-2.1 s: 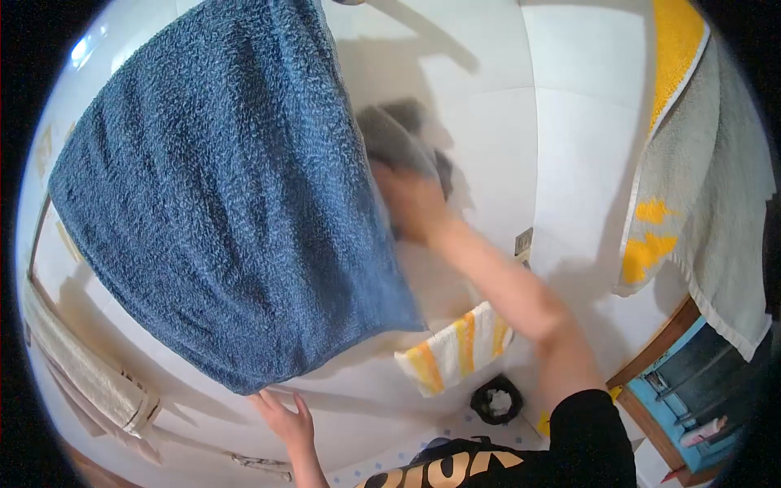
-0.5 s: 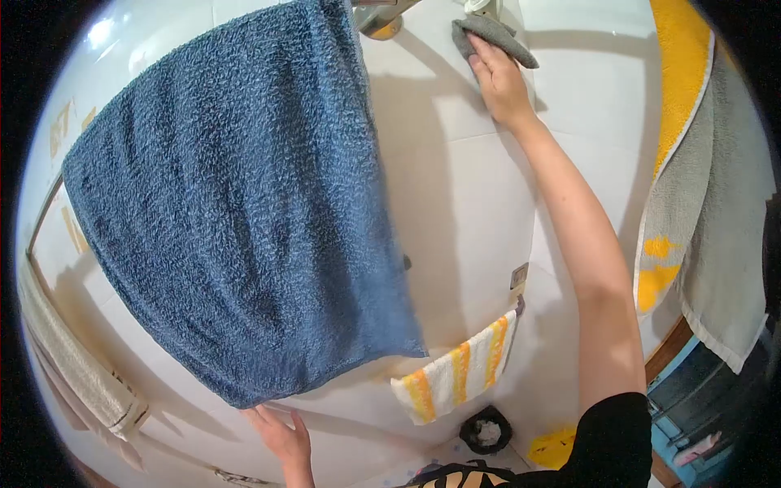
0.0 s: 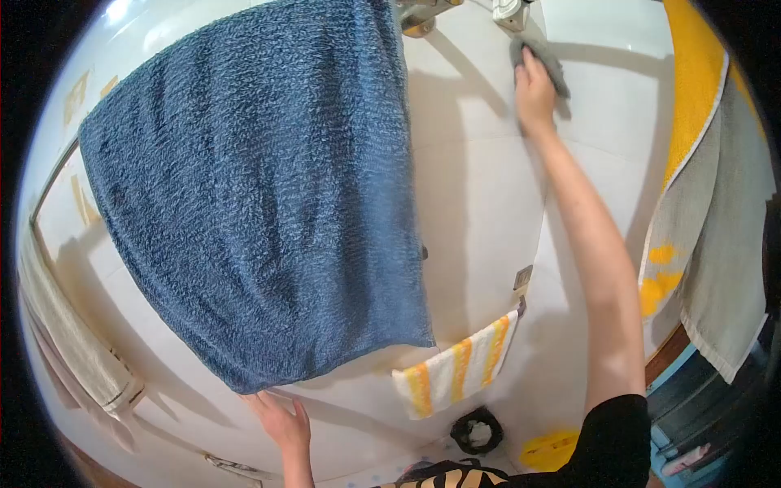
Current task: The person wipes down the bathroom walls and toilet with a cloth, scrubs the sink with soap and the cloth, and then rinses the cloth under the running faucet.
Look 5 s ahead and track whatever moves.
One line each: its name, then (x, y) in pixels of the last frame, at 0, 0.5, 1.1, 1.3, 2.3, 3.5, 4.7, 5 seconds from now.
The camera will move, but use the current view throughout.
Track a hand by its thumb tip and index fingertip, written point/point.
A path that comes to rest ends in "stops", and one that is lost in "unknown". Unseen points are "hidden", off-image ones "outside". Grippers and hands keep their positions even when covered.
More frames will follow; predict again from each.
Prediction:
gray cleaning cloth: (539, 62) (477, 2) (493, 43) (504, 60) (477, 87) (528, 101) (506, 120) (530, 81)
right hand: (517, 68)/(520, 50) outside (472, 11)/(457, 3) (504, 60)/(492, 48) (470, 112)/(458, 89) (521, 114)/(511, 88) (504, 150)/(487, 123) (520, 92)/(509, 72)

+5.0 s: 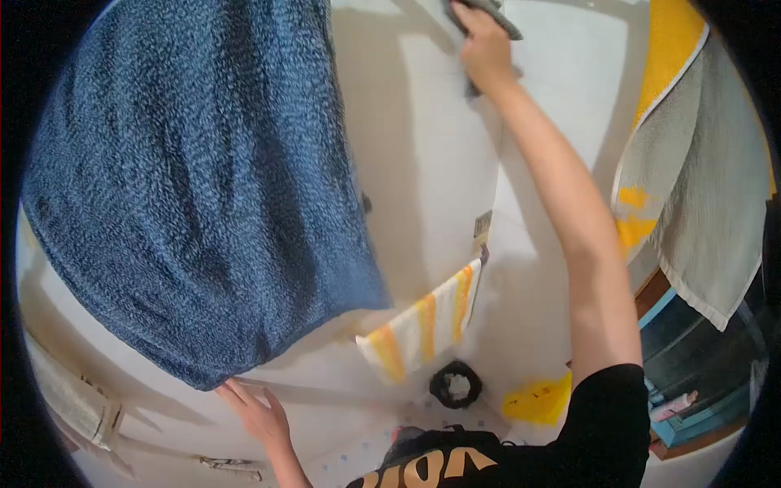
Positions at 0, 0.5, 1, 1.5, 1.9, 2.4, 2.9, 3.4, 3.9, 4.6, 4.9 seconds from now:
gray cleaning cloth: (481, 17) (507, 80) (561, 205) (536, 308) (616, 280) (556, 308) (511, 305) (507, 268) (534, 350) (550, 351) (517, 413)
right hand: (469, 28)/(456, 9) (522, 108)/(513, 94) (578, 232)/(575, 218) (550, 329)/(545, 319) (623, 304)/(621, 292) (565, 321)/(563, 313) (494, 306)/(491, 291) (523, 291)/(520, 278) (545, 364)/(539, 350) (546, 370)/(545, 355) (533, 412)/(536, 400)

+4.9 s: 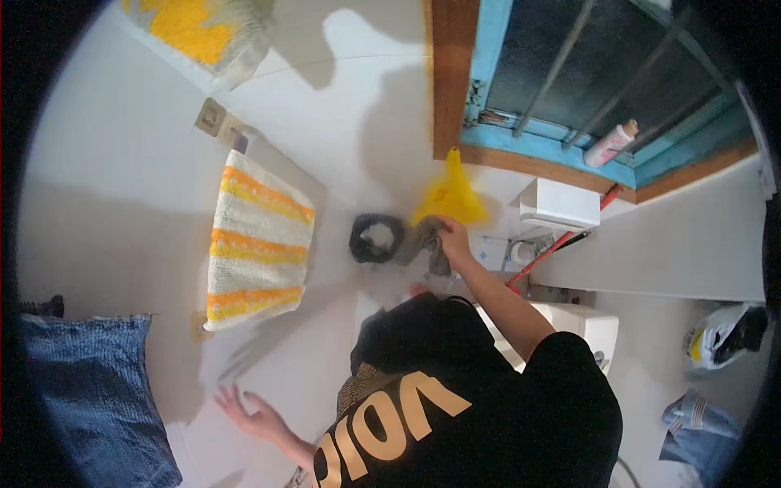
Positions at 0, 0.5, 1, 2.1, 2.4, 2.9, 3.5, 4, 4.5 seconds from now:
gray cleaning cloth: (425, 244) (443, 241) (513, 286) (594, 198) (547, 185) (576, 195) (547, 198) (764, 226) (694, 194)
left hand: (240, 400)/(225, 391) (274, 358)/(272, 347) (287, 348)/(287, 337) (308, 292)/(309, 282) (323, 275)/(326, 262) (332, 266)/(335, 255) (397, 230)/(404, 219) (389, 217)/(392, 208) (360, 224)/(365, 213)
right hand: (440, 231)/(434, 217) (462, 227)/(447, 219) (522, 294)/(523, 269) (587, 205)/(596, 197) (545, 202)/(550, 187) (572, 207)/(577, 196) (548, 212)/(547, 198) (752, 228)/(757, 210) (690, 206)/(692, 200)

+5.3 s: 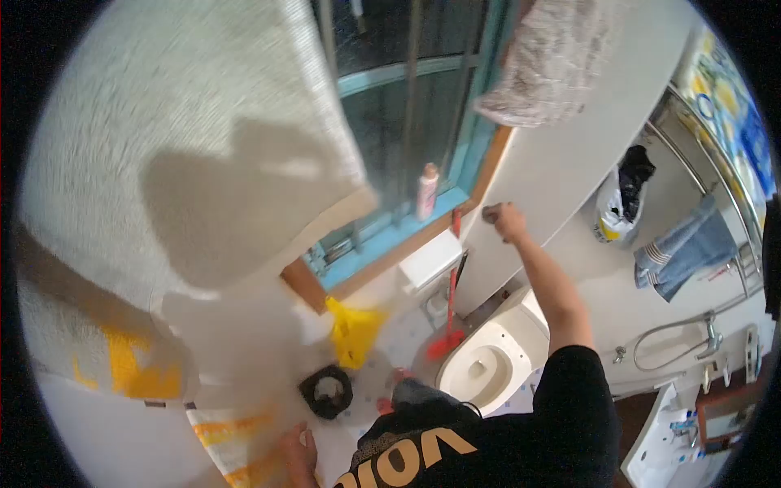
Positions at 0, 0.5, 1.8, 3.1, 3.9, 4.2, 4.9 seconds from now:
gray cleaning cloth: (491, 215) (630, 70) (618, 65) (612, 106) (553, 151) (558, 146) (581, 135)
left hand: (305, 430)/(299, 422) (397, 321)/(400, 311) (402, 279)/(405, 270) (400, 304)/(402, 294) (408, 314)/(408, 305) (413, 313)/(417, 302) (401, 312)/(404, 303)
right hand: (495, 220)/(486, 214) (642, 96)/(631, 78) (617, 83)/(611, 68) (576, 96)/(572, 84) (525, 152)/(525, 151) (528, 136)/(526, 127) (585, 155)/(579, 142)

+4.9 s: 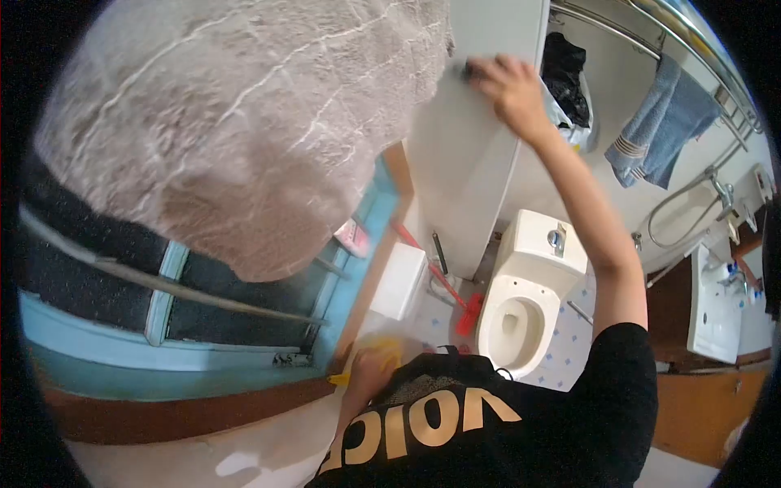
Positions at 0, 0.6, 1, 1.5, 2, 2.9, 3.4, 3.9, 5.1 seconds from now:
gray cleaning cloth: (472, 71) (492, 199) (515, 237) (535, 159) (504, 204) (519, 177) (527, 145) (554, 31) (551, 63)
left hand: (394, 362)/(392, 350) (394, 362)/(394, 349) (415, 352)/(416, 342) (434, 347)/(439, 332) (430, 350)/(433, 339) (444, 346)/(447, 335) (446, 348)/(448, 338) (439, 345)/(440, 335) (461, 348)/(460, 339)
right hand: (490, 93)/(474, 81) (497, 214)/(487, 204) (524, 230)/(520, 213) (534, 153)/(547, 138) (501, 208)/(505, 192) (511, 192)/(516, 174) (524, 158)/(528, 136) (554, 56)/(556, 31) (550, 86)/(551, 60)

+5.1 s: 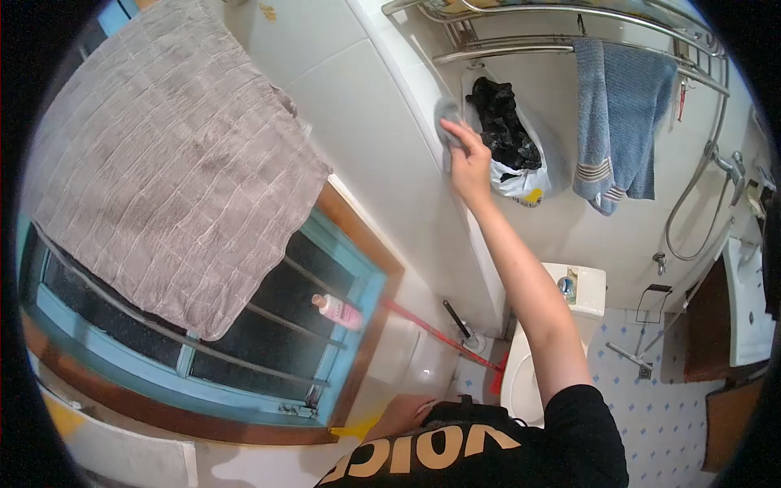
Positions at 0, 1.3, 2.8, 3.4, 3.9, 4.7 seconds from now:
gray cleaning cloth: (448, 124) outside (463, 179) (457, 180) (424, 39) (484, 236)
left hand: (432, 408)/(434, 400) (421, 418)/(424, 408) (429, 435)/(428, 428) (427, 434)/(429, 426) (418, 429)/(419, 420) (436, 420)/(444, 412)
right hand: (457, 148)/(444, 123) outside (469, 190)/(459, 162) (459, 194)/(454, 167) (420, 36)/(411, 14) (481, 250)/(481, 228)

